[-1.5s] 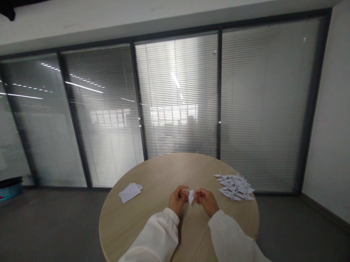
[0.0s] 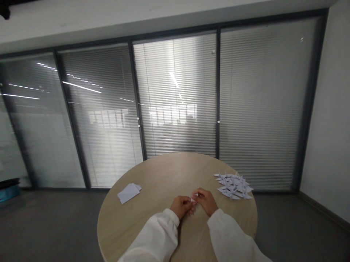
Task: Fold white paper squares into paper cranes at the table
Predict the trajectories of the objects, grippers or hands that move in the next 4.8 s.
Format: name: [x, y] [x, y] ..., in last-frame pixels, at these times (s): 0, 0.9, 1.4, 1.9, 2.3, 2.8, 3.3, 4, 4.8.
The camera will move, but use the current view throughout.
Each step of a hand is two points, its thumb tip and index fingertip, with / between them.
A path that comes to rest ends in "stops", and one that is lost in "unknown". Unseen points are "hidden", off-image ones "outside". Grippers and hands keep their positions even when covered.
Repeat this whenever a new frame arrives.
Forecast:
partly folded white paper crane: [192, 200] [191, 195] [190, 200] [187, 197] [188, 197] [189, 196] stops
left hand: [197, 203]/[196, 208] [193, 198]/[191, 202] [191, 194]/[190, 197] [187, 191]/[188, 196] [187, 191]/[188, 196] [188, 191]/[188, 195] [192, 197]/[190, 198] [189, 192]/[189, 196] [188, 191]/[187, 201]
right hand: [193, 195]/[193, 198] [193, 194]/[193, 193] [192, 196]/[192, 197] [189, 208]/[188, 199] [189, 207]/[188, 198] [191, 197]/[190, 199] [196, 191]/[195, 194] [193, 193]/[193, 194] [192, 197]/[194, 201]

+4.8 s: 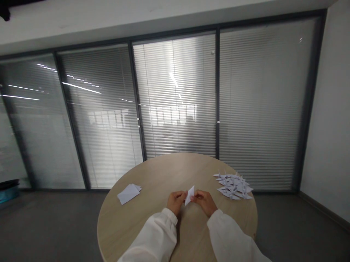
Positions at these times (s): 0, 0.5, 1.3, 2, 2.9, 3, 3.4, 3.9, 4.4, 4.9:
left hand: [187, 191]/[187, 202] [188, 192]/[188, 192] [189, 193]/[190, 194] [189, 194]/[191, 194] [188, 195]/[190, 199] [188, 195]/[190, 199] [189, 193]/[193, 198] [191, 198]/[194, 201] [189, 194]/[190, 198] [190, 196]/[191, 194]
right hand: [192, 197]/[193, 201] [191, 197]/[192, 200] [190, 206]/[189, 199] [189, 208]/[189, 200] [188, 202]/[187, 199] [188, 201]/[187, 200] [192, 195]/[192, 198] [195, 193]/[194, 196] [192, 195]/[193, 195] [192, 195]/[191, 198]

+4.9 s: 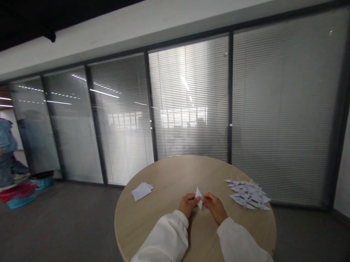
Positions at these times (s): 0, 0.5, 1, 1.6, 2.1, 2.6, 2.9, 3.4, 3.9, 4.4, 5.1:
left hand: [201, 198]/[201, 197] [200, 199]/[199, 198] [197, 196]/[196, 198] [199, 200]/[195, 193] [200, 201]/[193, 190] [200, 200]/[198, 195] [200, 201]/[197, 197] [199, 201]/[197, 198] [198, 196]/[196, 195] [198, 198]/[195, 191] [194, 191]/[194, 193]
right hand: [203, 197]/[202, 201] [201, 200]/[200, 204] [198, 204]/[199, 207] [202, 200]/[201, 197] [202, 201]/[199, 199] [202, 201]/[198, 199] [202, 200]/[198, 200] [201, 202]/[201, 205] [200, 201]/[199, 203] [199, 202]/[198, 204] [199, 203]/[199, 209]

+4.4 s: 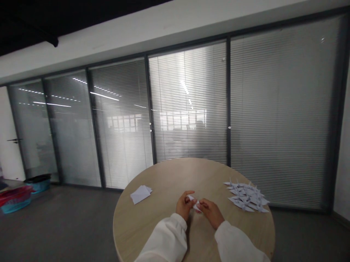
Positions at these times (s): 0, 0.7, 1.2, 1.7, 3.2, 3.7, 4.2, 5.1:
left hand: [197, 200]/[194, 194] [193, 194]/[193, 196] [190, 191]/[194, 191] [193, 194]/[193, 194] [198, 201]/[195, 197] [199, 202]/[197, 201] [196, 199]/[196, 202] [191, 193]/[192, 198]
right hand: [197, 205]/[197, 208] [198, 205]/[198, 212] [201, 201]/[201, 209] [201, 202]/[204, 210] [198, 204]/[198, 209] [197, 206]/[198, 212] stops

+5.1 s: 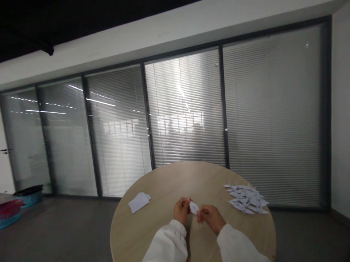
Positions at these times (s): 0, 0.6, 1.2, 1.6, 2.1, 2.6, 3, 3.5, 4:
partly folded white paper crane: [194, 208] [195, 207] [194, 207] [196, 210] [197, 210] [197, 211] [198, 214] [198, 213] [197, 211]
left hand: [191, 198]/[192, 203] [199, 208]/[194, 202] [199, 208]/[195, 204] [200, 210]/[199, 208] [200, 209]/[200, 206] [196, 208]/[196, 204] [200, 210]/[199, 208] [200, 209]/[198, 208] [196, 206]/[196, 206]
right hand: [197, 212]/[198, 218] [200, 207]/[200, 212] [201, 207]/[195, 202] [200, 206]/[198, 206] [200, 206]/[198, 208] [200, 208]/[196, 208] [201, 209]/[199, 211] [201, 209]/[201, 213] [201, 210]/[194, 208]

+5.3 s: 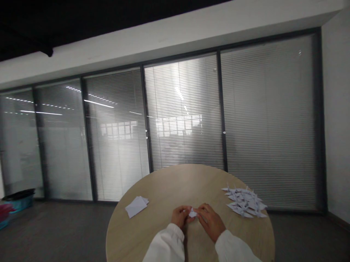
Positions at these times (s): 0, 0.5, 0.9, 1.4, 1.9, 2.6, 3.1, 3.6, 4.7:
right hand: [199, 215]/[192, 210] [199, 214]/[193, 209] [199, 211]/[198, 214] [200, 211]/[199, 214] [201, 211]/[200, 216] [201, 212]/[202, 215] [200, 213]/[198, 209] [197, 219]/[196, 217] unknown

